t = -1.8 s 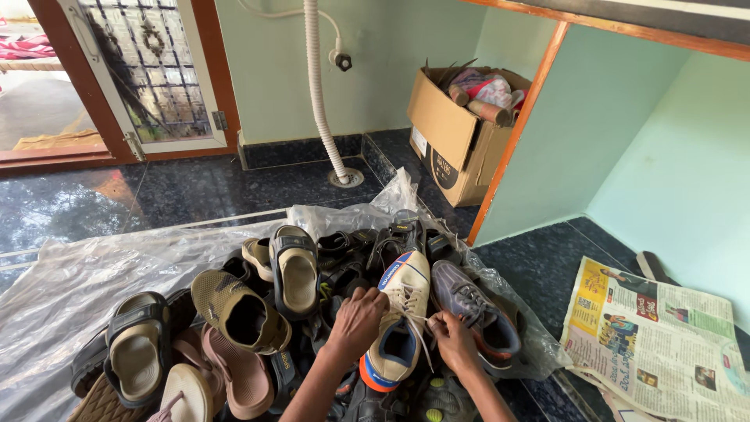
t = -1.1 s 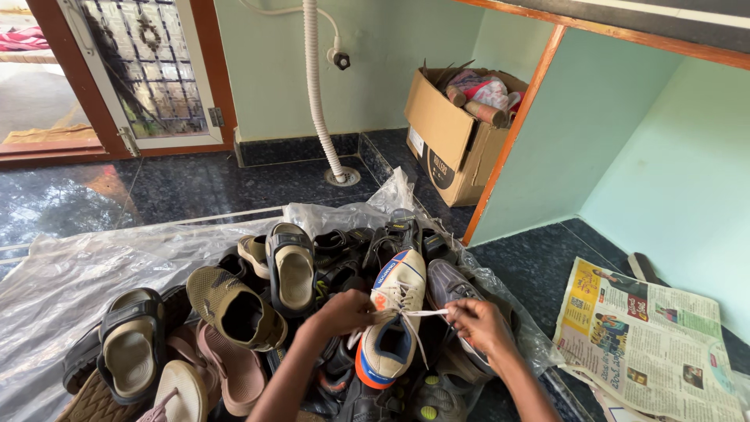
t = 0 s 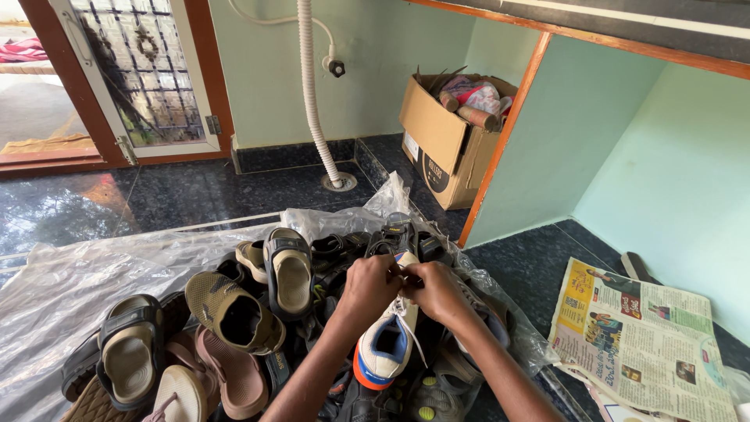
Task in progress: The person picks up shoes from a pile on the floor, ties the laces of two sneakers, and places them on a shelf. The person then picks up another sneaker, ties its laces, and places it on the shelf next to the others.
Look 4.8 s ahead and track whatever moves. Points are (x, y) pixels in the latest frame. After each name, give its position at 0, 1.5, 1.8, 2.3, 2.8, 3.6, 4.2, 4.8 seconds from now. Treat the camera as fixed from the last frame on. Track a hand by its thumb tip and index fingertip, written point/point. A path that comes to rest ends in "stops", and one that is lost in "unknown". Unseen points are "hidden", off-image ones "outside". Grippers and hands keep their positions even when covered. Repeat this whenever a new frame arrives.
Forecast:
white sneaker with blue and orange trim: (390, 321) (391, 320) (390, 319) (391, 320) (389, 315) (390, 315) (387, 310) (417, 300)
left hand: (397, 278)/(394, 271) (387, 305)/(391, 298) (387, 306)/(390, 298) (392, 307)/(397, 292) (392, 307)/(389, 303) (385, 297)/(386, 291) (371, 290)/(376, 288) (408, 326)/(402, 271)
right hand: (402, 289)/(400, 281) (397, 316)/(410, 300) (399, 302)/(395, 295) (408, 306)/(407, 304) (407, 313)/(411, 309) (424, 316)/(421, 320) (441, 334)/(438, 338) (431, 322)/(426, 327)

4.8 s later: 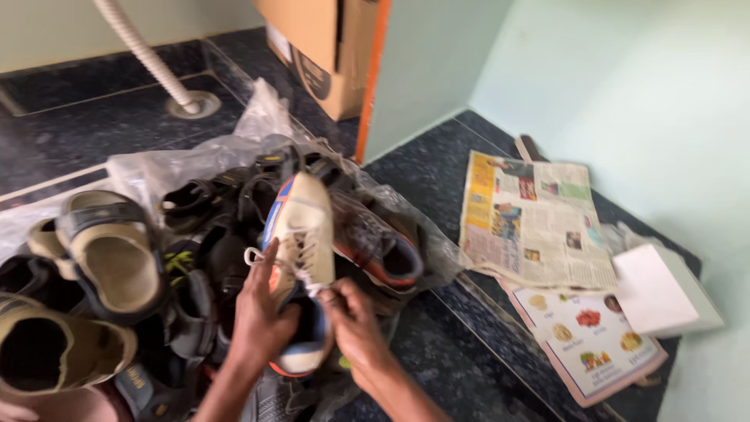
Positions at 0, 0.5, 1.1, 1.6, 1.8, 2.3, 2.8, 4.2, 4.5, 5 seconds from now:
white sneaker with blue and orange trim: (300, 267) (445, 253) (450, 277) (473, 266) (489, 262) (478, 295) (477, 307) (470, 306) stops
left hand: (294, 301)/(273, 236) (437, 274)/(423, 215) (451, 281)/(429, 237) (473, 272)/(462, 224) (493, 268)/(479, 220) (472, 293)/(480, 270) (449, 302)/(458, 292) (447, 323)/(453, 322) (443, 316)/(441, 309) (448, 318)/(445, 314)
right hand: (321, 290)/(318, 295) (474, 276)/(466, 281) (477, 281)/(471, 286) (497, 275)/(490, 282) (515, 274)/(506, 278) (518, 303)/(512, 307) (451, 354)/(462, 368) (452, 299)/(449, 296) (451, 310)/(447, 306) (459, 306)/(462, 309)

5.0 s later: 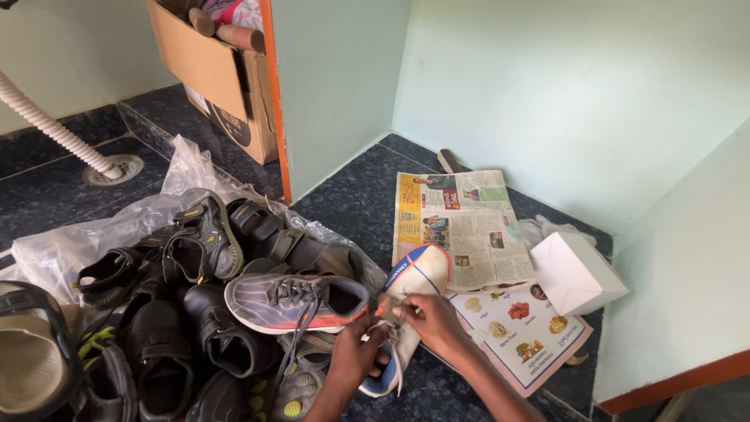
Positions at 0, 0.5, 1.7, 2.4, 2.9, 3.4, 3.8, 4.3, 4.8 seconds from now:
white sneaker with blue and orange trim: (405, 315) (401, 325) (401, 336) (424, 299) outside hidden hidden outside outside
left hand: (386, 329)/(385, 325) (379, 341)/(377, 340) (369, 386)/(350, 360) (392, 366)/(365, 318) (412, 213)/(346, 78) unknown
right hand: (398, 315)/(403, 317) (407, 340)/(404, 338) (403, 356)/(433, 340) (420, 363)/(459, 296) (471, 207)/(547, 58) unknown

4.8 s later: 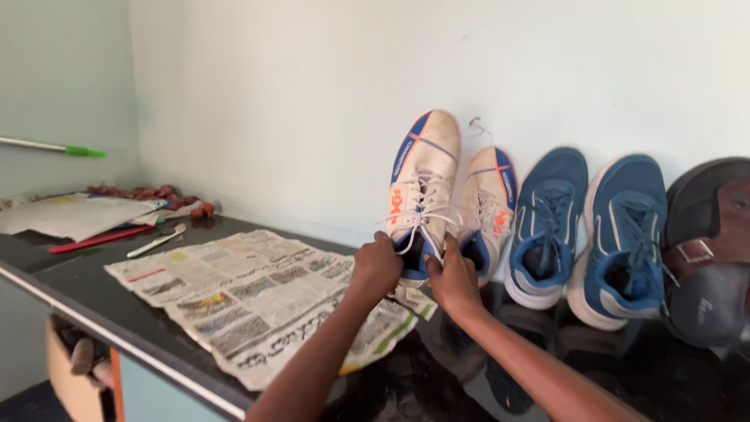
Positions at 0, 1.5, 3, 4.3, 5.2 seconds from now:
white sneaker with blue and orange trim: (422, 197) (442, 212) (452, 218) stops
left hand: (393, 257)/(386, 251) (430, 291)/(430, 253) (390, 290)/(387, 276) (310, 260)/(322, 262) outside
right hand: (428, 259)/(443, 233) (431, 300)/(435, 258) (420, 294)/(423, 294) (387, 389)/(425, 363) outside

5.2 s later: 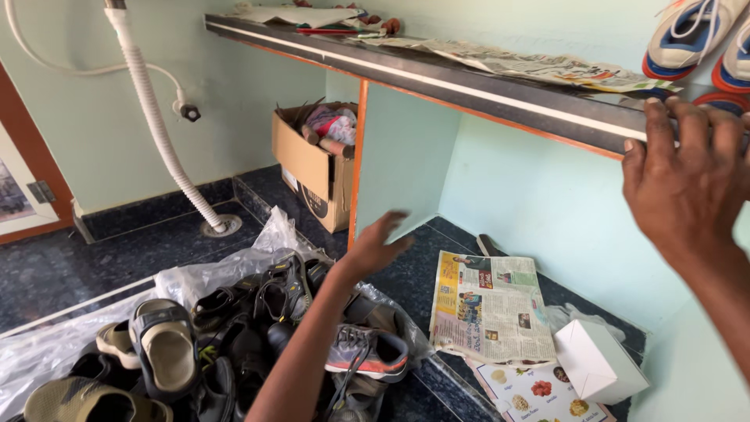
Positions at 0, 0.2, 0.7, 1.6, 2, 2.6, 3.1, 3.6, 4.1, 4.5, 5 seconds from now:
grey sneaker with orange trim: (363, 352) (363, 352) (363, 352) (344, 340) (356, 342) (358, 337) (357, 338) (344, 332) (329, 341) (332, 346) (327, 348)
left hand: (414, 241)/(408, 211) (352, 280)/(348, 261) (314, 327)/(308, 309) (327, 315)/(317, 307) (327, 309)/(323, 308) (356, 354)/(353, 357) (352, 349)/(352, 345) (335, 288)/(335, 284) (267, 337)/(260, 344) (237, 330)/(227, 343) (293, 269)/(290, 272)
right hand: (650, 156)/(668, 130) (572, 177)/(582, 154) (413, 349)/(409, 320) (360, 387)/(354, 350) (378, 365)/(388, 333) (376, 356)/(394, 335) (378, 352)/(388, 337) (370, 308)/(368, 301) (412, 327)/(410, 329) (431, 327)/(431, 328) (378, 296)/(383, 289)

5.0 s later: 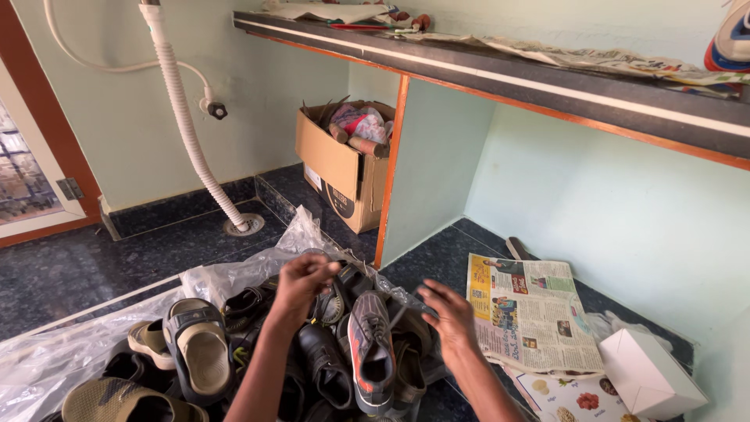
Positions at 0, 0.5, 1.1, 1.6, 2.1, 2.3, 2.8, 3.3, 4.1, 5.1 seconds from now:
left hand: (332, 265)/(329, 268) (387, 250)/(387, 244) (371, 339)/(374, 330) (372, 351)/(363, 346) (365, 325)/(363, 313) (368, 323)/(365, 307) (374, 319)/(368, 309) (371, 328)/(366, 318) (364, 325)/(361, 325) (369, 339)/(361, 323)
right hand: (422, 295)/(426, 288) (386, 272)/(386, 274) (387, 293)/(381, 297) (372, 307)/(365, 314) (436, 301)/(449, 292) (396, 325)/(393, 309) (375, 336)/(374, 315) (362, 338)/(372, 333) (415, 334)/(414, 331) (390, 342)/(388, 331)

